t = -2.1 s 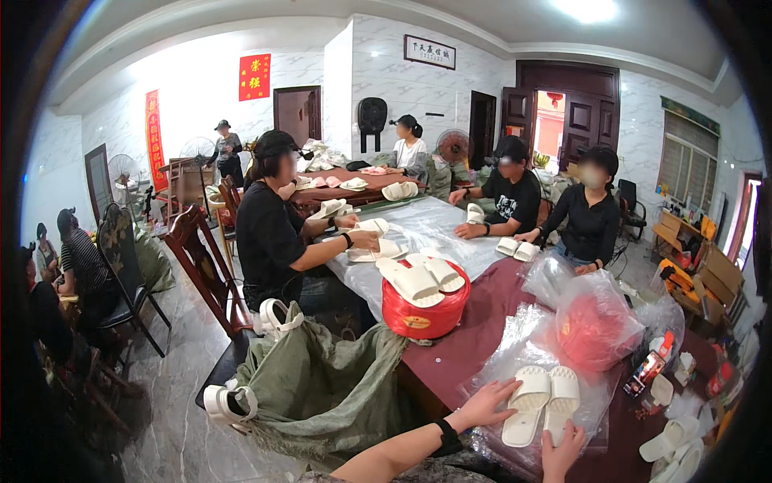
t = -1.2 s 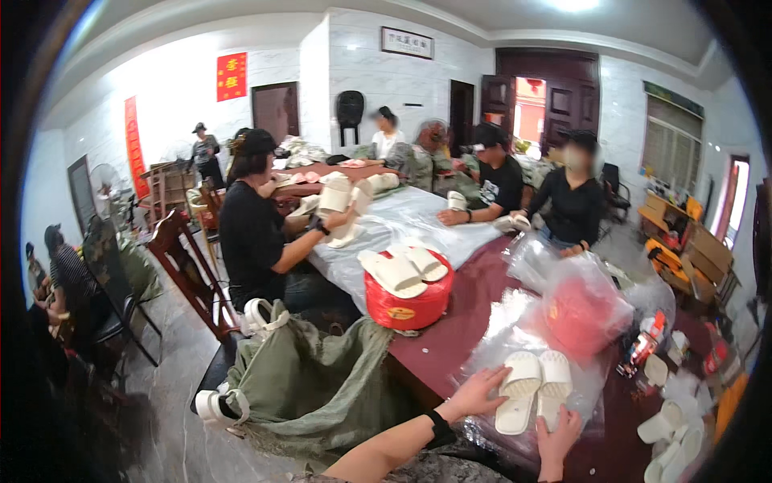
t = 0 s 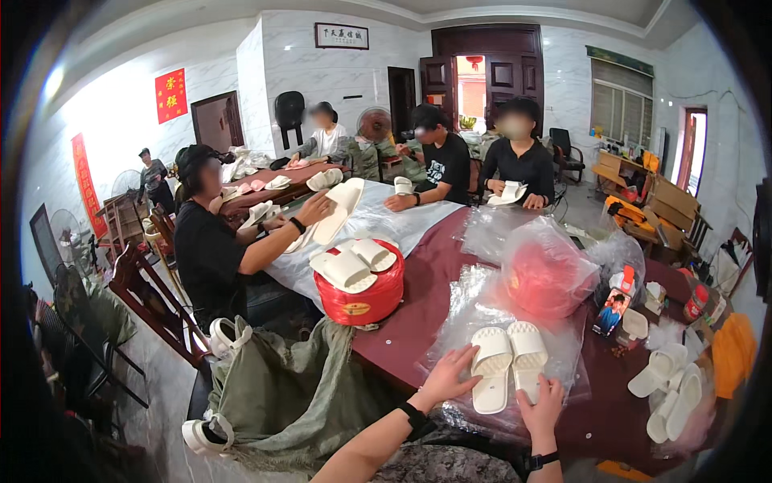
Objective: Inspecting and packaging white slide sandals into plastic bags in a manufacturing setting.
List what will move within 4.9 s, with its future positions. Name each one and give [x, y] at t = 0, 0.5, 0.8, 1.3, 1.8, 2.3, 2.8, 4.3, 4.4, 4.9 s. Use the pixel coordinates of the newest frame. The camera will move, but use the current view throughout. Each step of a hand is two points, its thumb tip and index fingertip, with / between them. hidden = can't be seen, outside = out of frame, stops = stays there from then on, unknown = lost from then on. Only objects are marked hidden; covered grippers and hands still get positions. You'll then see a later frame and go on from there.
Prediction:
left hand: [479, 377]/[476, 345] [482, 380]/[481, 348] [471, 378]/[468, 347] [471, 381]/[470, 349] [463, 382]/[463, 350] [459, 391]/[459, 356] [463, 388]/[465, 355] [464, 390]/[463, 355] [464, 390]/[463, 355] [471, 387]/[469, 354]
right hand: [519, 396]/[540, 378] [524, 399]/[545, 381] [541, 398]/[543, 392] [555, 468]/outside [562, 418]/[555, 413] [629, 350]/[634, 341] [631, 349]/[635, 340] [641, 329]/[642, 324] [641, 328]/[642, 324] [639, 337]/[641, 334]

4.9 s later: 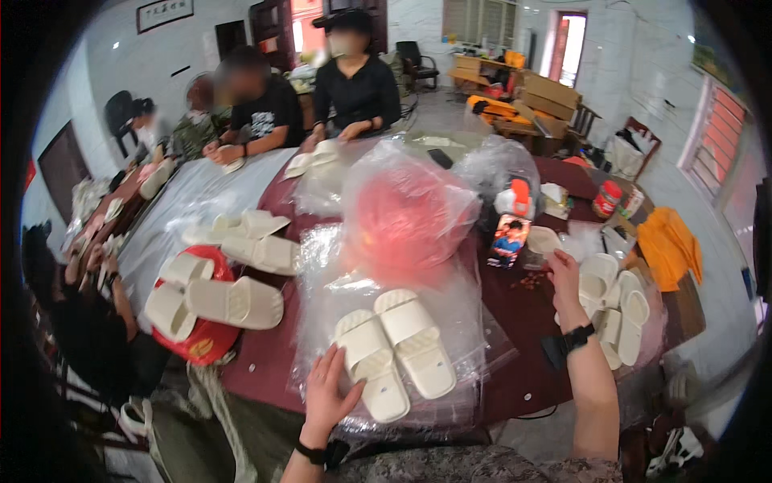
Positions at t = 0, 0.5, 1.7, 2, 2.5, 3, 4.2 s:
pair of white slide sandals: [393, 354] [384, 348] [520, 375] [484, 409] [429, 436] [437, 383] [422, 362]
clear plastic bag: [391, 336] [391, 336] [391, 336] [387, 340] [391, 331] [380, 323] [393, 344]
left hand: [361, 386]/[339, 352] [360, 377]/[337, 346] [380, 375]/[380, 350] [371, 354]/[371, 344] [373, 358]/[373, 346] [390, 338]/[391, 332] [384, 345]/[389, 332]
right hand: [547, 258]/[548, 252] [388, 364]/[403, 348] [532, 369]/[528, 360] [499, 402]/[492, 391] [444, 429]/[446, 418] [449, 371]/[466, 374] [419, 348]/[430, 352]

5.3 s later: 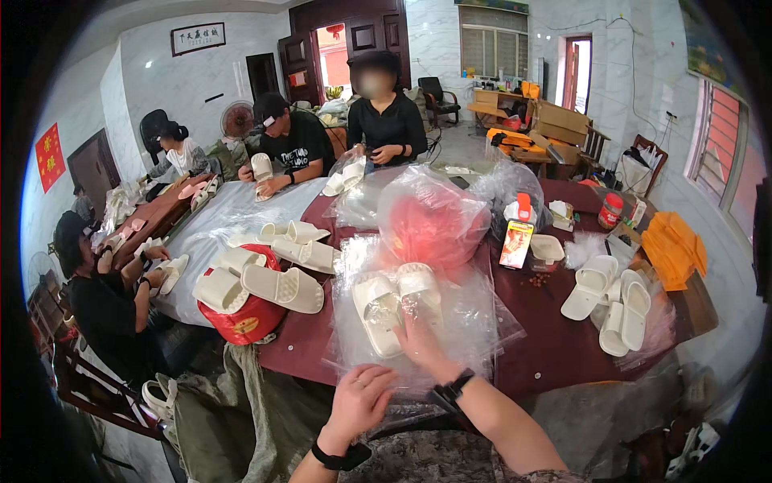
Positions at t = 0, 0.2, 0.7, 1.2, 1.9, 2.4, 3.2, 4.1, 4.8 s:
pair of white slide sandals: [396, 307] [398, 311] [398, 311] [409, 334] [404, 324] [406, 324] [405, 326] [411, 334] [399, 352]
clear plastic bag: [413, 328] [410, 334] [414, 344] [415, 337] [407, 327] [410, 324] [411, 325] [413, 330] [404, 344]
left hand: [395, 394]/[398, 376] [369, 405]/[356, 372] [361, 405]/[365, 395] [348, 371]/[349, 374] [391, 375]/[391, 354] [402, 369]/[396, 346] [399, 371]/[393, 349] [377, 370]/[348, 350] [359, 374]/[358, 360]
right hand: [396, 326]/[403, 307] [424, 393]/[417, 375] [486, 367]/[477, 362] [477, 346]/[479, 343] [419, 372]/[409, 353] [411, 375]/[409, 353] [416, 359]/[417, 340] [437, 346]/[462, 321] [440, 350]/[447, 338]

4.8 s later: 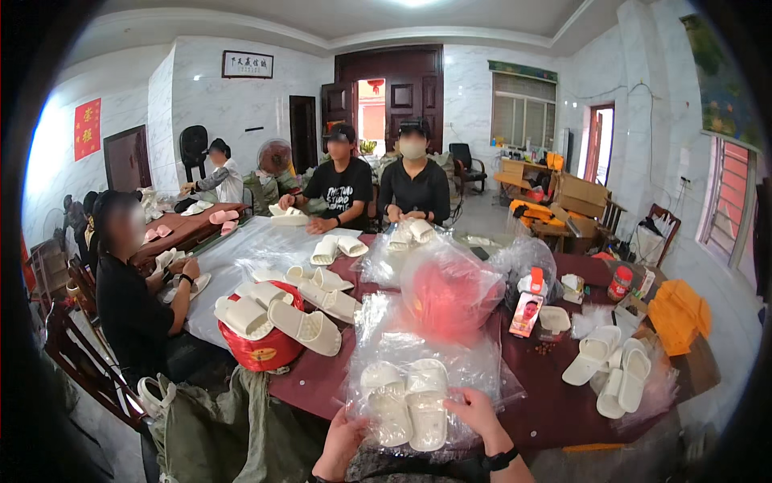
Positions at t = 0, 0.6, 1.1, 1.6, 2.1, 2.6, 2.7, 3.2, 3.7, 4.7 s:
pair of white slide sandals: [405, 402] [387, 385] [362, 396] [186, 417] [232, 439] hidden hidden hidden hidden hidden
clear plastic bag: [410, 396] [390, 389] [367, 403] [191, 421] [235, 442] hidden hidden hidden hidden hidden
pair of white slide sandals: [312, 320] [312, 320] [312, 320] [312, 320] [312, 320] [312, 320] [312, 320] [310, 325] [350, 286] [435, 366]
left hand: [364, 417]/[365, 405] [383, 425]/[383, 405] [362, 436]/[356, 416] [209, 443]/[195, 439] [242, 464]/[236, 462] [253, 435]/[235, 419] [270, 402]/[255, 384] [319, 334]/[319, 306] [324, 239]/[332, 232] [462, 386]/[462, 366]
right hand: [444, 404]/[452, 395] [422, 412]/[430, 399] [425, 418]/[424, 401] [455, 418]/[463, 395] [455, 417]/[463, 394] [450, 418]/[460, 396] [450, 418]/[461, 396] [438, 419]/[449, 396] [442, 419]/[454, 397] [440, 420]/[447, 403]

